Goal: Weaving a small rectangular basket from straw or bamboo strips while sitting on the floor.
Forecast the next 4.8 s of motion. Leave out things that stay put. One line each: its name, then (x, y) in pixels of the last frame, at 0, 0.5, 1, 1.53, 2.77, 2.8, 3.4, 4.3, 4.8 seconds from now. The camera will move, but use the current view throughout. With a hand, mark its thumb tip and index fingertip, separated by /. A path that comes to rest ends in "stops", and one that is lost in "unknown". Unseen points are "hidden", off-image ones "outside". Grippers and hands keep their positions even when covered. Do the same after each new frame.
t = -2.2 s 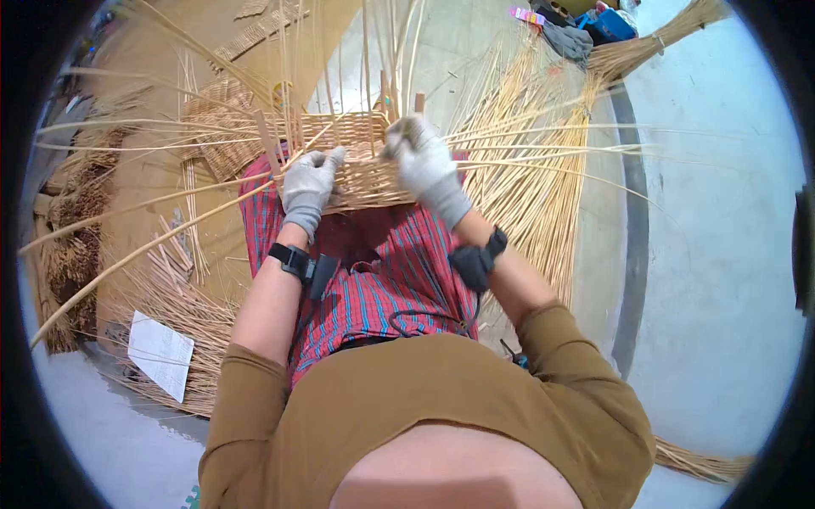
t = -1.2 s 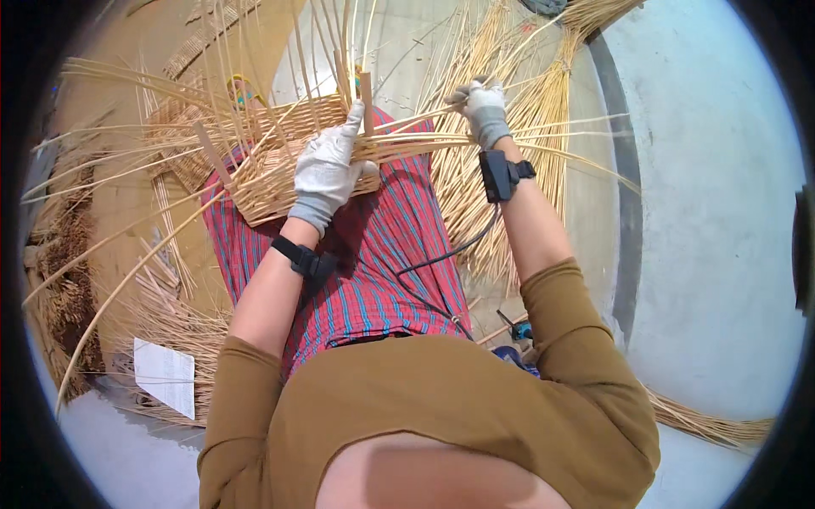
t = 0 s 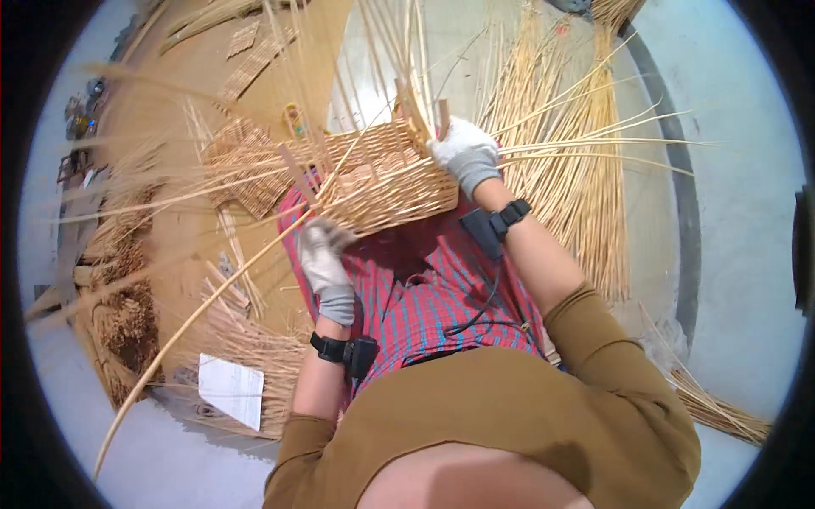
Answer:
rectangular wicker basket in progress: (379, 178) (386, 186) (374, 182) (380, 183) (370, 192) (371, 192) (375, 179) (387, 179) (387, 180)
left hand: (313, 220)/(322, 211) (272, 275)/(306, 249) (288, 194)/(308, 182) (354, 210)/(329, 196) (339, 197)/(323, 194) (339, 197)/(322, 193) (331, 189)/(323, 198) (398, 166)/(392, 173) (333, 224)/(313, 208)
right hand: (431, 141)/(443, 132) (296, 366)/(291, 344) (433, 142)/(409, 144) (413, 151)/(412, 148) (295, 89)/(300, 36) (295, 82)/(308, 30) (450, 121)/(444, 116) (498, 129)/(497, 123) (318, 156)/(343, 133)

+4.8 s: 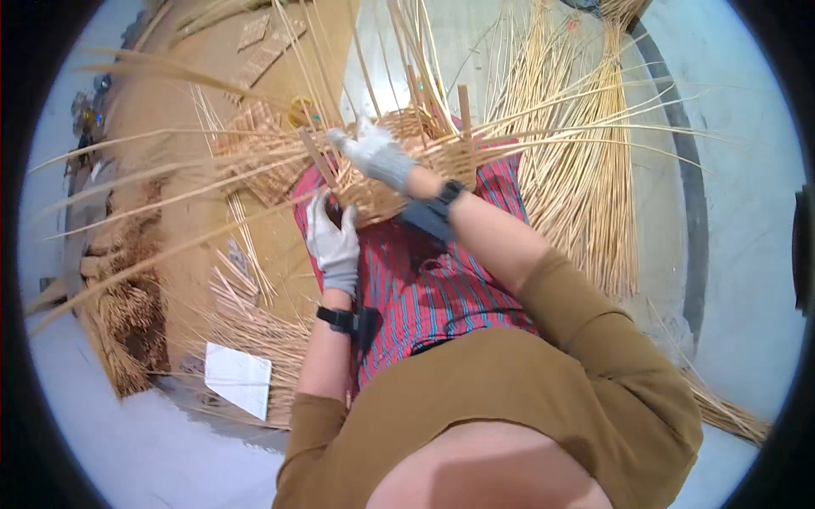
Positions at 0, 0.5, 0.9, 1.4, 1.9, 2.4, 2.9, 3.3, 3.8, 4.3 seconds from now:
left hand: (347, 208)/(327, 192) (351, 209)/(330, 188) (348, 214)/(327, 188) (339, 209)/(330, 196) (364, 188)/(350, 176) (373, 164)/(363, 170) (354, 135)/(328, 132) (429, 136)/(432, 143) (289, 209)/(296, 199) (275, 167)/(310, 169)
right hand: (334, 140)/(358, 119) (327, 100)/(335, 99) (250, 65)/outside (345, 120)/(332, 120) (443, 140)/(454, 130) (368, 86)/(372, 47) (466, 123)/(473, 118) (446, 63)/(447, 20) (444, 114)/(443, 98) (354, 295)/(363, 284)

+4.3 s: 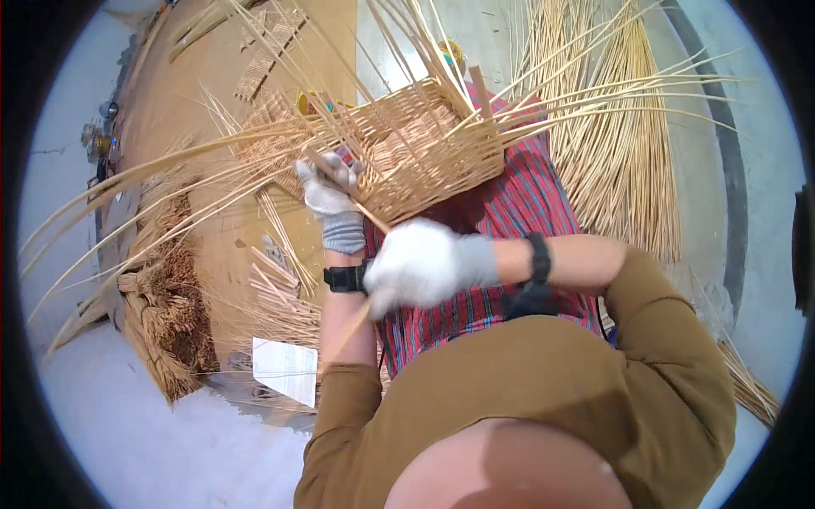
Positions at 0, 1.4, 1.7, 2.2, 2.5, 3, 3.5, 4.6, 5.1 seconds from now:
rectangular wicker basket in progress: (418, 153) (411, 150) (418, 147) (417, 146) (421, 145) (414, 137) (383, 99) (398, 119) (430, 157)
left hand: (291, 169)/(328, 166) (377, 160)/(362, 172) (348, 156)/(337, 157) (420, 138)/(417, 147) (426, 138)/(419, 146) (383, 127)/(359, 119) (355, 85)/(346, 88) (388, 96)/(381, 95) (435, 165)/(411, 150)
right hand: (385, 295)/(394, 281) (444, 119)/(445, 117) (480, 76)/(482, 63) (457, 51)/(458, 31) (536, 115)/(525, 112) (444, 120)/(437, 113) (410, 173)/(415, 162) (414, 200)/(417, 196) (490, 248)/(481, 233)

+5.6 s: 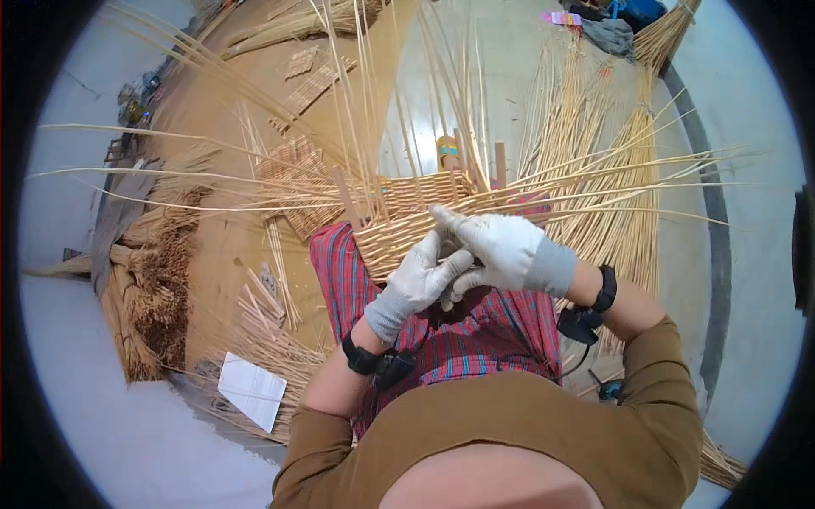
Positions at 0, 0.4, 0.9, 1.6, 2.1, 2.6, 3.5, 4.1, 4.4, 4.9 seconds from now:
rectangular wicker basket in progress: (414, 227) (430, 226) (430, 226) (430, 226) (430, 226) (430, 226) (420, 227) (366, 143) (443, 91) (512, 159)
blue tape measure: (456, 248) (517, 144) (515, 145) (598, 211) (591, 241) (562, 216) (580, 240) (515, 104) (679, 53) (619, 152)
left hand: (468, 250)/(466, 236) (323, 164)/(328, 174) (332, 164)/(330, 161) (225, 228)/(177, 101) (339, 190)/(298, 91) (288, 184)/(250, 127) (512, 227)/(495, 177) unknown
right hand: (457, 284)/(442, 206) (505, 149)/(524, 146) (518, 150)/(511, 144) (597, 163)/(578, 182) (575, 219)/(563, 233) (552, 222)/(548, 205) (612, 233)/(597, 228) (509, 77)/(489, 90) outside/(669, 16) (620, 109)/(606, 122)

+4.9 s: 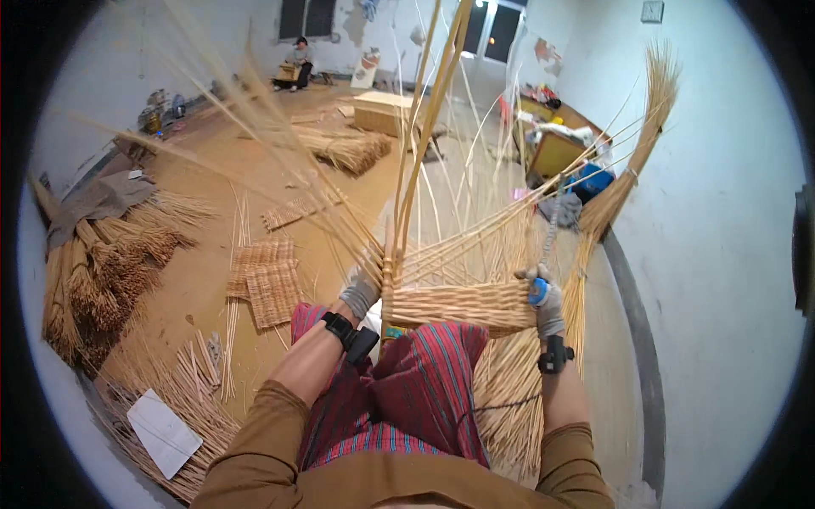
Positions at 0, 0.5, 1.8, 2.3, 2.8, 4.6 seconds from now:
rectangular wicker basket in progress: (456, 295) (436, 312) (377, 338) (372, 341) (372, 337) (382, 337)
blue tape measure: (537, 291) (514, 300) (444, 347) (442, 348) (436, 349) (465, 291)
left hand: (371, 241)/(389, 243) (342, 270)/(363, 263) (322, 363)/(311, 341) (409, 347)/(396, 331) (410, 346)/(395, 318) (308, 289)/(311, 282)
right hand: (541, 261)/(529, 270) (519, 282)/(507, 290) (457, 325)/(441, 333) (455, 326)/(439, 330) (442, 329)/(433, 331) (463, 294)/(456, 289)

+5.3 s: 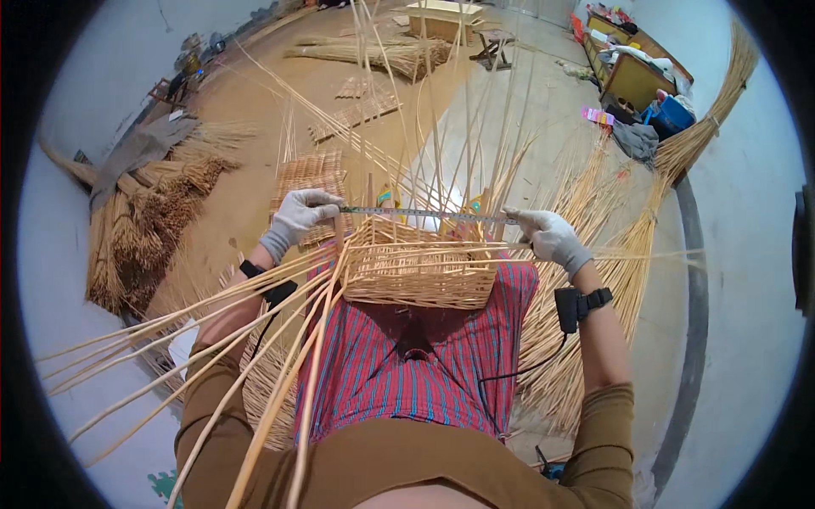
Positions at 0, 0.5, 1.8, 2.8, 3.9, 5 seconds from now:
rectangular wicker basket in progress: (420, 263) (420, 263) (420, 263) (420, 263) (432, 247) (423, 263)
left hand: (335, 209)/(338, 201) (329, 211)/(335, 202) (319, 217)/(327, 208) (387, 280)/(388, 280) (386, 291)/(384, 283) (391, 275)/(390, 279)
right hand: (523, 231)/(504, 211) (521, 222)/(506, 208) (526, 216)/(514, 193) (468, 295)/(450, 314) (331, 271)/(326, 261) (416, 207)/(421, 190)

